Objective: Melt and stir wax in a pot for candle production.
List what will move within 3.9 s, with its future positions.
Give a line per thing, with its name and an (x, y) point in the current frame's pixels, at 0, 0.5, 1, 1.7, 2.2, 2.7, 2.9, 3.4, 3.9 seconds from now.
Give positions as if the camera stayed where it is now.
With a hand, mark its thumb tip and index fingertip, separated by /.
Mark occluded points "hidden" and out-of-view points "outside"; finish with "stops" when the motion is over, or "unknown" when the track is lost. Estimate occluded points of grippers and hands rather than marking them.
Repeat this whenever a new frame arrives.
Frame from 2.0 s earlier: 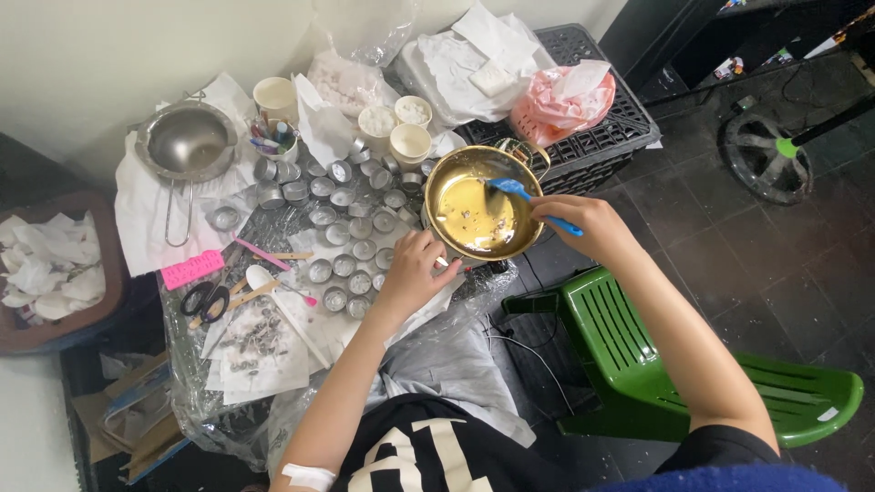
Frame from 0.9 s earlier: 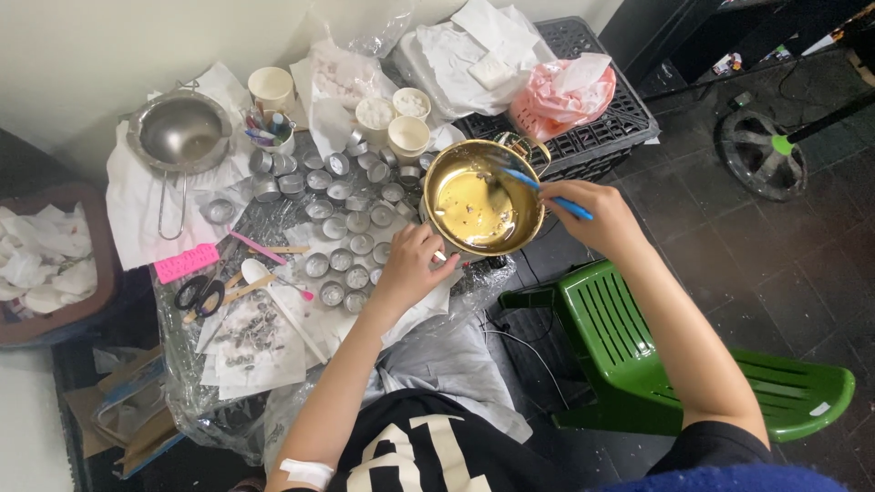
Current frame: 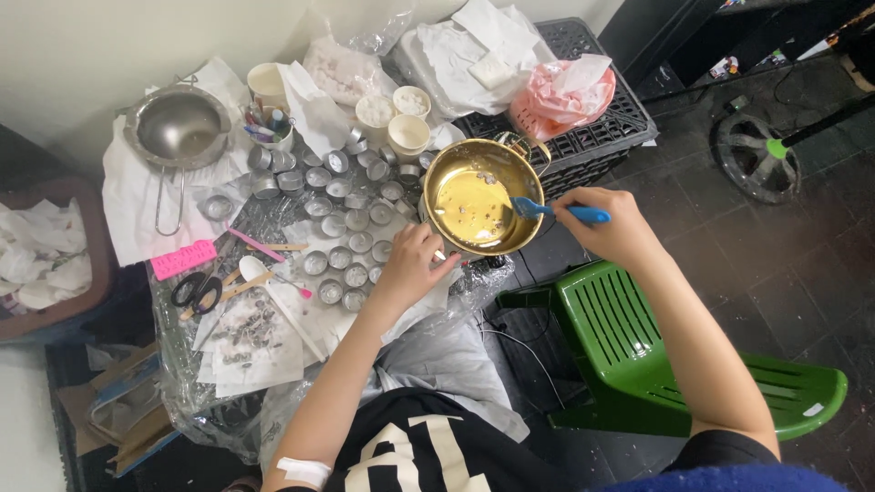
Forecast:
blue silicone spatula: (552, 210) (506, 224) (511, 198) (510, 171) (527, 231) (516, 186) (536, 210) (534, 185) (548, 221)
right hand: (558, 215)/(558, 207) (511, 235)/(507, 223) (515, 212)/(512, 199) (515, 186)/(511, 173) (530, 236)/(526, 229) (526, 177)/(521, 179) (547, 187)/(542, 202) (535, 184)/(535, 179) (555, 196)/(553, 214)

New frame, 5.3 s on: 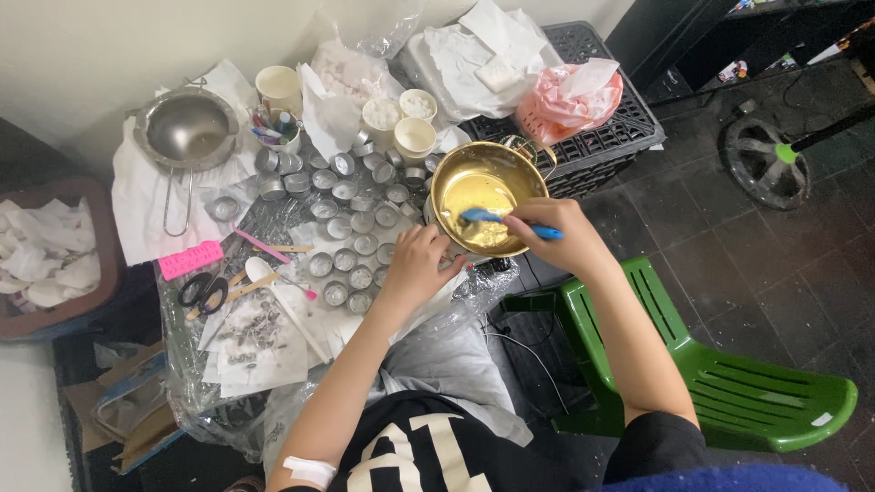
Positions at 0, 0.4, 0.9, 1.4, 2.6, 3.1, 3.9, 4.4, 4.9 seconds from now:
blue silicone spatula: (509, 223) (515, 231) (545, 233) (556, 244) (547, 243) (531, 242) (417, 267) (268, 303) (223, 311)
left hand: (463, 259)/(448, 249) (463, 262)/(447, 255) (462, 256)/(441, 231) (446, 241)/(429, 235) (370, 331)/(366, 319) (361, 334)/(357, 325) (397, 311)/(397, 295) (299, 316)/(302, 310) (232, 323)/(223, 322)
right hand: (508, 221)/(511, 222) (518, 218)/(519, 222) (562, 219)/(550, 238) (592, 264)/(581, 254) (599, 262)/(565, 253) (584, 267)/(552, 255) (478, 289)/(441, 280) (326, 372)/(325, 334) (516, 280)/(516, 277)

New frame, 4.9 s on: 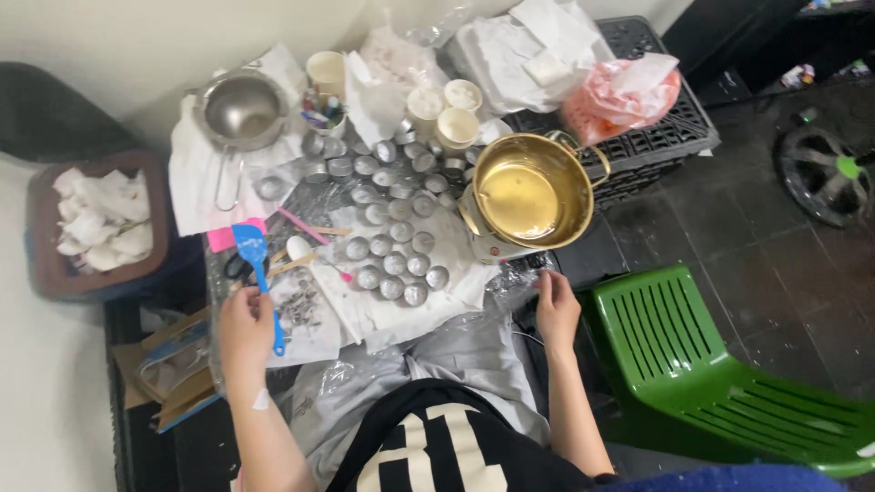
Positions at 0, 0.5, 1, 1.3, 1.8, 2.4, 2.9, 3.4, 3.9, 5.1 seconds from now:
long white plastic spoon: (320, 283) (320, 283) (320, 283) (320, 283) (320, 283) (320, 283) (320, 283) (320, 283) (320, 283) (468, 262)
small aluminum tealight cup: (399, 190) (399, 190) (399, 190) (399, 190) (399, 190) (385, 181) (315, 212) (328, 212) stops
left hand: (268, 296)/(259, 294) (268, 291)/(251, 288) (467, 239)/(455, 225) (479, 208)/(456, 190) (475, 211)/(459, 195) (392, 192)/(389, 187) (314, 226)/(313, 221) (337, 219)/(330, 215) (313, 246)/(315, 242) (384, 229)/(376, 217)
right hand: (547, 275)/(547, 272) (529, 268)/(548, 260) (536, 264)/(548, 261) (533, 269)/(549, 263) (534, 275)/(547, 262) (533, 277)/(547, 262) (531, 277)/(545, 262) (530, 278)/(546, 262) (495, 285)/(500, 282) (535, 292)/(516, 282)

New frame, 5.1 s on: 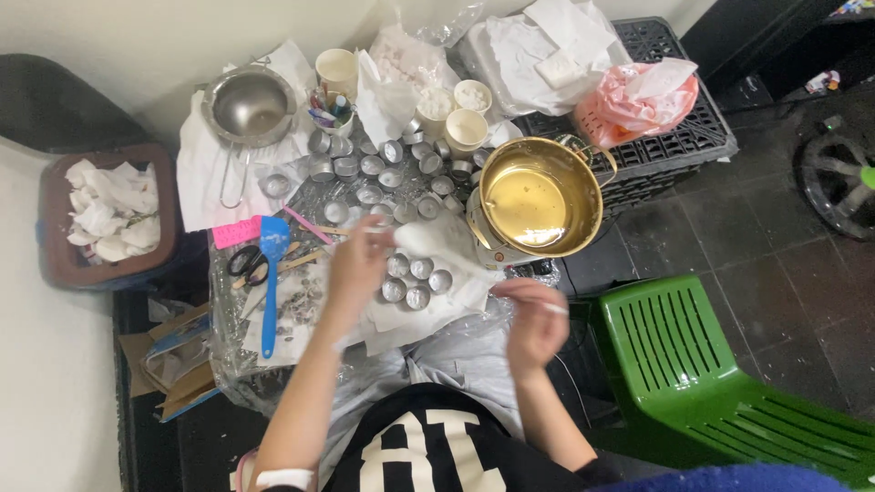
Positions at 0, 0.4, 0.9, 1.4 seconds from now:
long white plastic spoon: (472, 271) (616, 253) (605, 253) (485, 249)
gold pot with two handles: (540, 197) (540, 201) (529, 209) (405, 225)
left hand: (391, 232)/(383, 220) (489, 220)/(477, 215) (460, 209)/(460, 214) (327, 262)/(332, 254)
right hand: (540, 302)/(521, 291) (658, 295)/(646, 282) (645, 290)/(631, 278) (547, 260)/(532, 255)

